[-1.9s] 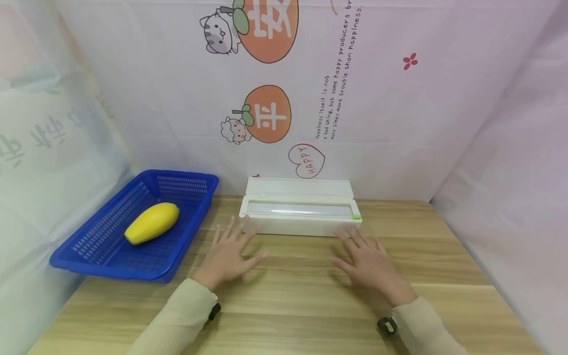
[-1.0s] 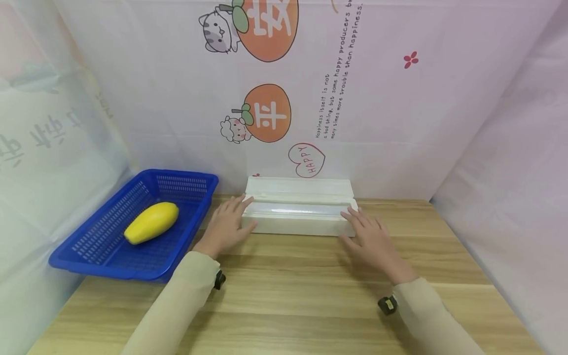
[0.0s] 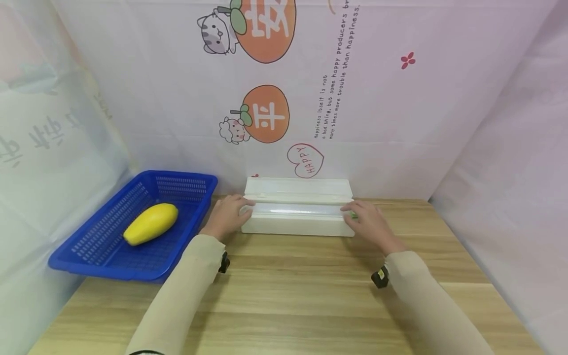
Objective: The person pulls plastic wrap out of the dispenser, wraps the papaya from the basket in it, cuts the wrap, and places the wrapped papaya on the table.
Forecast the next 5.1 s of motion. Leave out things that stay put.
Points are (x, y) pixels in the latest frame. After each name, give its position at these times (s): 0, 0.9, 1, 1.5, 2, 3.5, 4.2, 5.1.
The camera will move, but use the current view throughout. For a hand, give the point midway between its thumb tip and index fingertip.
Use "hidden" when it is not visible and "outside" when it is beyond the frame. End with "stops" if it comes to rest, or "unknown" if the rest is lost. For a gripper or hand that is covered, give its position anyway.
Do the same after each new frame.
clear plastic wrap sheet: (298, 210) (298, 210) (298, 210) (298, 210) (298, 209) (299, 205) (299, 202) (300, 198)
left hand: (259, 208) (258, 209) (258, 210) (258, 206) (258, 204) (255, 193) (254, 189) (252, 181)
right hand: (349, 212) (350, 214) (350, 215) (349, 211) (349, 209) (354, 199) (357, 196) (362, 188)

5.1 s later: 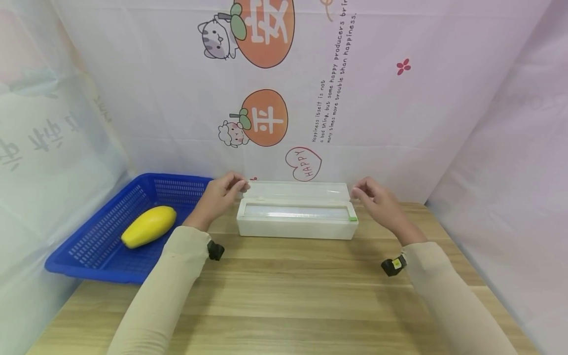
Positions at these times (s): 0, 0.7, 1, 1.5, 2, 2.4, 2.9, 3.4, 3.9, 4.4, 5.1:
clear plastic wrap sheet: (298, 200) (299, 197) (300, 196) (299, 192) (300, 188) (301, 184) (302, 180) (302, 177) (302, 172) (303, 169) (303, 168)
left hand: (251, 183) (251, 176) (250, 174) (249, 167) (247, 157) (246, 149) (244, 141) (243, 134) (241, 126) (240, 120) (238, 122)
right hand: (360, 191) (363, 185) (364, 182) (366, 174) (370, 166) (373, 158) (377, 152) (381, 144) (385, 137) (388, 130) (391, 129)

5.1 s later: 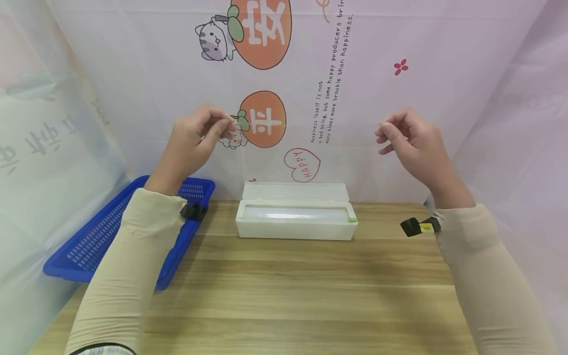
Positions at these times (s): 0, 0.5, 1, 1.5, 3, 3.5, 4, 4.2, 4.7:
clear plastic wrap sheet: (301, 169) (301, 173) (301, 180) (301, 192) (298, 233) (299, 249) (299, 261) (298, 270) (298, 279)
left hand: (235, 123) (234, 132) (233, 145) (237, 163) (239, 233) (244, 267) (246, 292) (246, 301) (246, 314)
right hand: (388, 129) (391, 137) (390, 154) (385, 174) (374, 243) (373, 267) (370, 293) (369, 303) (364, 318)

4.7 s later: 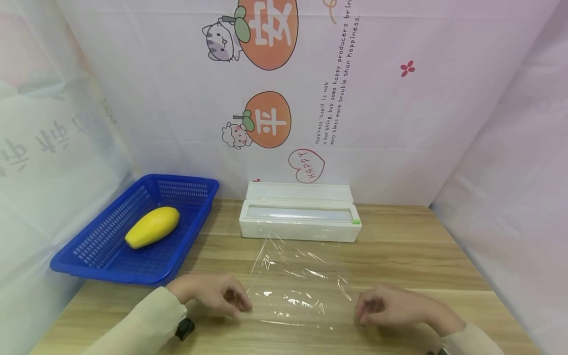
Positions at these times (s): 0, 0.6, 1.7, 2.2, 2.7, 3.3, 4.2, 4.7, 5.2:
yellow papaya: (154, 227) (154, 227) (154, 227) (154, 227) (154, 227) (154, 227) (149, 225) (148, 226) (150, 209)
left hand: (249, 314) (247, 323) (247, 295) (235, 254) (199, 210) (169, 198) (152, 218) (150, 216) (153, 199)
right hand: (368, 320) (365, 320) (355, 306) stops

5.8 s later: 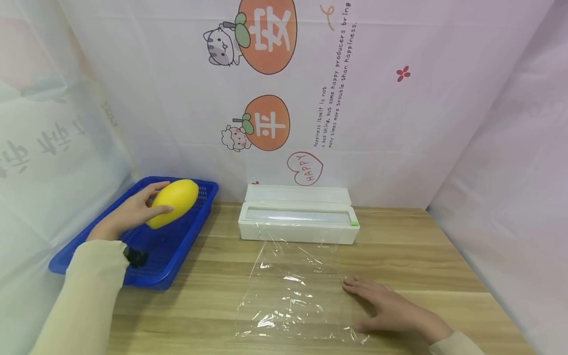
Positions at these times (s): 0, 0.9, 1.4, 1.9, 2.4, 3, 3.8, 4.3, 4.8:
yellow papaya: (173, 202) (234, 224) (269, 252) (297, 276) (306, 289) (305, 288) (306, 288) (303, 284) (302, 283)
left hand: (176, 194) (240, 219) (276, 247) (303, 272) (313, 284) (311, 283) (311, 283) (308, 281) (305, 277)

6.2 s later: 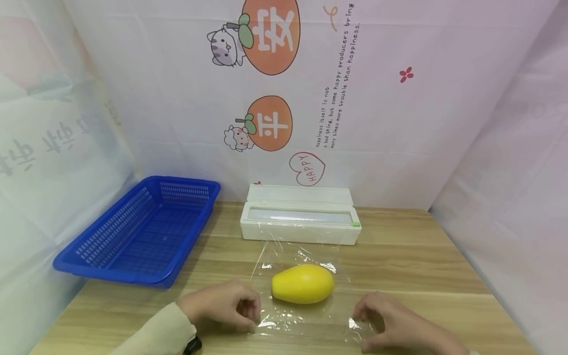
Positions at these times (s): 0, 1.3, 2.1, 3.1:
clear plastic wrap sheet: (302, 290) (304, 284) (304, 273) (302, 266)
left hand: (260, 325) (260, 314) (261, 292) (264, 277)
right hand: (366, 333) (367, 319) (368, 293) (359, 279)

